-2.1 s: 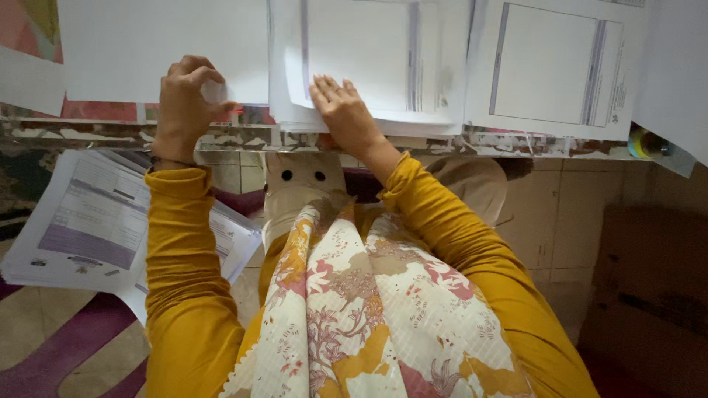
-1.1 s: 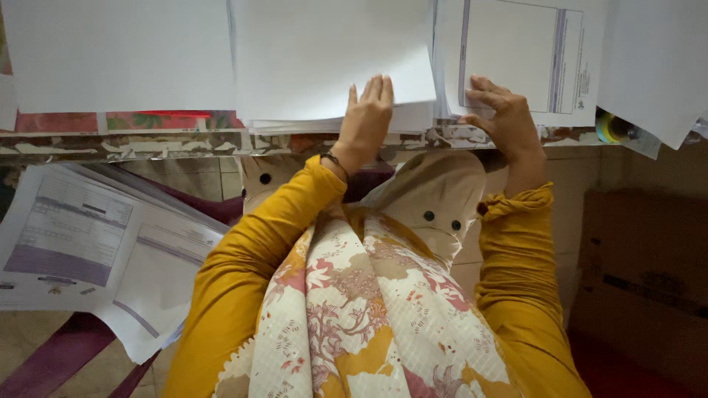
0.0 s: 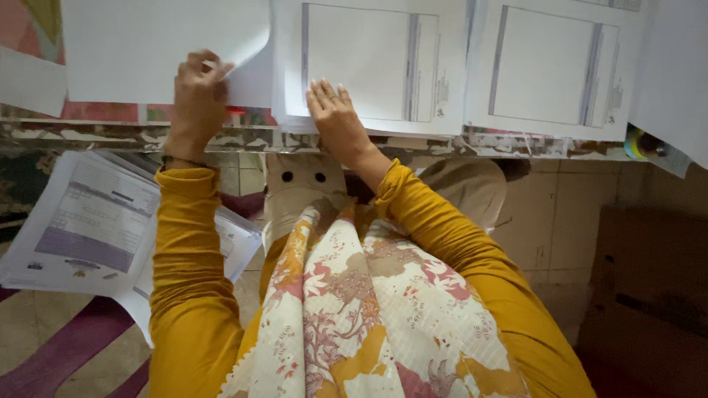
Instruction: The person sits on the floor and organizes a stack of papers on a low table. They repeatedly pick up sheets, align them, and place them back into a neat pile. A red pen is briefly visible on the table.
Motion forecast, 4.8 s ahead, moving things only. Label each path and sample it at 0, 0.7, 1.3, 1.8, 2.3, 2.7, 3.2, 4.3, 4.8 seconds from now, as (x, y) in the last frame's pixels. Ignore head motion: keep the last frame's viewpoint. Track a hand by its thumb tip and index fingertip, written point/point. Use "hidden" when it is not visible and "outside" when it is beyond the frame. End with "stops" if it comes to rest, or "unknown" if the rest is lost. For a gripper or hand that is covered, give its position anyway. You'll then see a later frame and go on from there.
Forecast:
purple-printed form sheet: (374, 63) (442, 116) hidden hidden hidden hidden hidden hidden hidden
mostly blank white sheet: (166, 46) (358, 63) (365, 68) (365, 68) (365, 68) (365, 68) (365, 68) hidden hidden
purple-printed form sheet: (553, 66) (553, 66) (553, 66) (553, 66) (553, 66) (553, 66) (554, 71) (366, 62) (366, 62)
left hand: (225, 80)/(236, 63) (398, 111)/(419, 80) (319, 86)/(311, 68) (254, 120)/(232, 87) (259, 113)/(231, 85) (252, 110)/(230, 85) (256, 110)/(229, 88) (227, 99)/(221, 95) (233, 106)/(217, 89)
right hand: (331, 115)/(303, 90) (484, 135)/(497, 101) (489, 139)/(501, 105) (496, 137)/(501, 106) (526, 86)/(522, 87) (492, 140)/(509, 108) (502, 106)/(492, 86) (313, 131)/(309, 93) (394, 129)/(393, 112)

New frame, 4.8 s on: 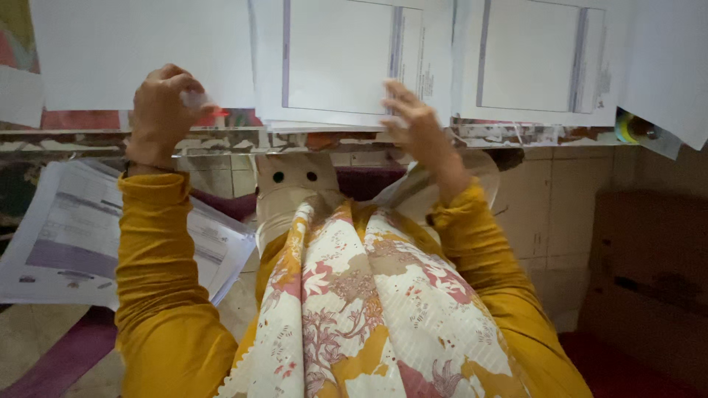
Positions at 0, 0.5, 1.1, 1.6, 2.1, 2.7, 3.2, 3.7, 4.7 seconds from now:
mostly blank white sheet: (146, 51) (142, 53) (320, 52) (337, 64) hidden hidden hidden hidden hidden
purple-printed form sheet: (540, 57) (540, 57) (536, 57) (503, 59) (350, 59) (374, 68) hidden hidden hidden
mostly blank white sheet: hidden hidden (133, 63) (133, 63) (138, 58) (248, 59) (343, 63) (262, 94) hidden
purple-printed form sheet: hidden hidden hidden (532, 58) (532, 58) (532, 58) (537, 63) (357, 55) (348, 61)
mostly blank white sheet: hidden hidden hidden hidden hidden (107, 62) (107, 62) (107, 62) (133, 59)
left hand: (221, 112)/(204, 95) (213, 110)/(200, 68) (348, 89)/(374, 54) (316, 92)/(323, 89) (230, 107)/(208, 85) (282, 74)/(306, 40) (418, 125)/(406, 79) (227, 126)/(204, 98) (208, 98)/(205, 96)
right hand: (384, 127)/(382, 110) (478, 132)/(489, 94) (484, 108)/(485, 108) (437, 81)/(424, 72) (306, 103)/(288, 85) (468, 136)/(483, 91) (487, 107)/(473, 86) (321, 101)/(291, 79) (469, 119)/(489, 91)

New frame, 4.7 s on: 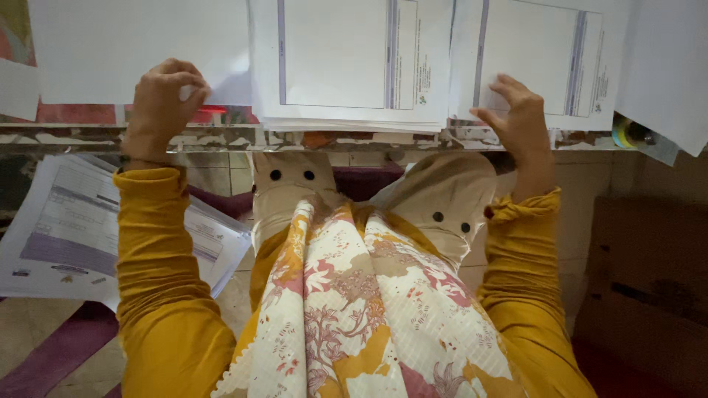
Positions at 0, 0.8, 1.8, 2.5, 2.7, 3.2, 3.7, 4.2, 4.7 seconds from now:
red pen: (212, 109) (212, 109) (212, 109) (212, 109) (212, 109) (212, 109) (178, 131) (156, 122) (215, 23)
mostly blank white sheet: (142, 49) (143, 49) (224, 36) (349, 54) (349, 54) (349, 54) (349, 54) hidden hidden
purple-printed form sheet: (538, 62) (538, 62) (538, 62) (538, 62) (533, 54) (536, 50) (370, 38) (358, 27) (363, 19)
left hand: (213, 91)/(209, 89) (222, 110)/(205, 92) (266, 50)/(276, 12) (366, 96)/(354, 77) (205, 66)/(193, 59) (194, 117)/(193, 114) (213, 138)/(196, 124) (198, 123)/(188, 122) (126, 50)/(119, 44)
right hand: (472, 118)/(492, 91) (471, 119)/(489, 94) (476, 118)/(495, 85) (473, 132)/(487, 99) (483, 128)/(486, 102) (495, 108)/(492, 82) (313, 91)/(296, 81) (289, 131)/(293, 97) (266, 53)/(251, 43)

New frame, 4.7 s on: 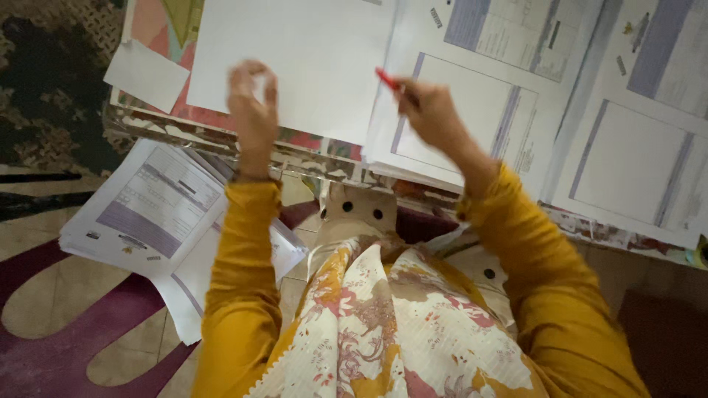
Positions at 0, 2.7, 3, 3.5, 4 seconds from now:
red pen: (396, 86) (464, 43) stops
stack of mostly blank white sheets: (293, 66) (295, 22) (297, 23) (295, 24) (294, 32)
right hand: (396, 103)/(385, 90) outside outside outside outside

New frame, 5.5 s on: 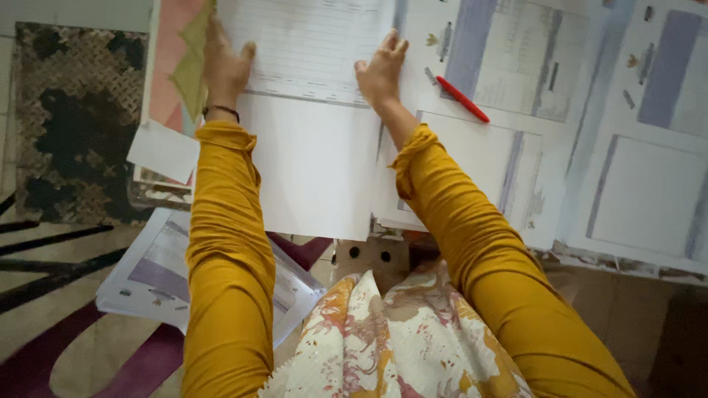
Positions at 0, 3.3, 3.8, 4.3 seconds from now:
stack of mostly blank white sheets: (304, 105) (273, 116) stops
stack of purple-printed forms: (647, 138) outside outside outside
left hand: (261, 34)/outside (656, 114)/outside (660, 108)/outside (659, 98)/(669, 101)

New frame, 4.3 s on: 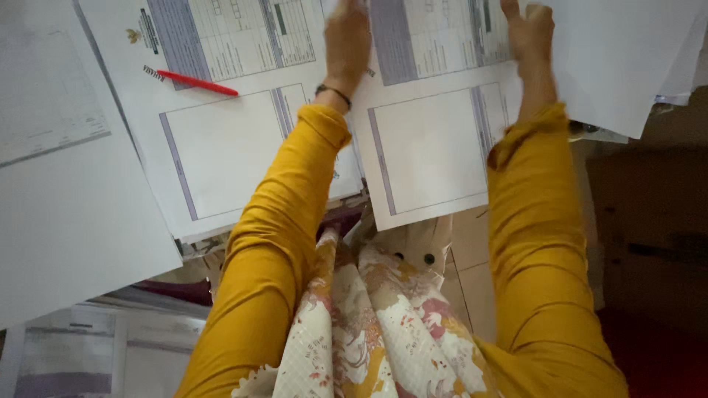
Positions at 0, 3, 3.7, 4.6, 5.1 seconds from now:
red pen: (197, 83) outside outside stops
mostly blank white sheet: hidden (51, 243) (51, 243) (39, 215) (170, 145)
purple-printed form sheet: hidden (421, 89) (435, 99) (450, 96) (445, 89)
left hand: outside outside (66, 277)/(33, 261) (101, 278)/(91, 269) (181, 214)/(196, 161)
right hand: outside/(528, 14) (435, 173)/(434, 157) (434, 166)/(428, 151) (443, 170)/(434, 147) (443, 162)/(417, 137)

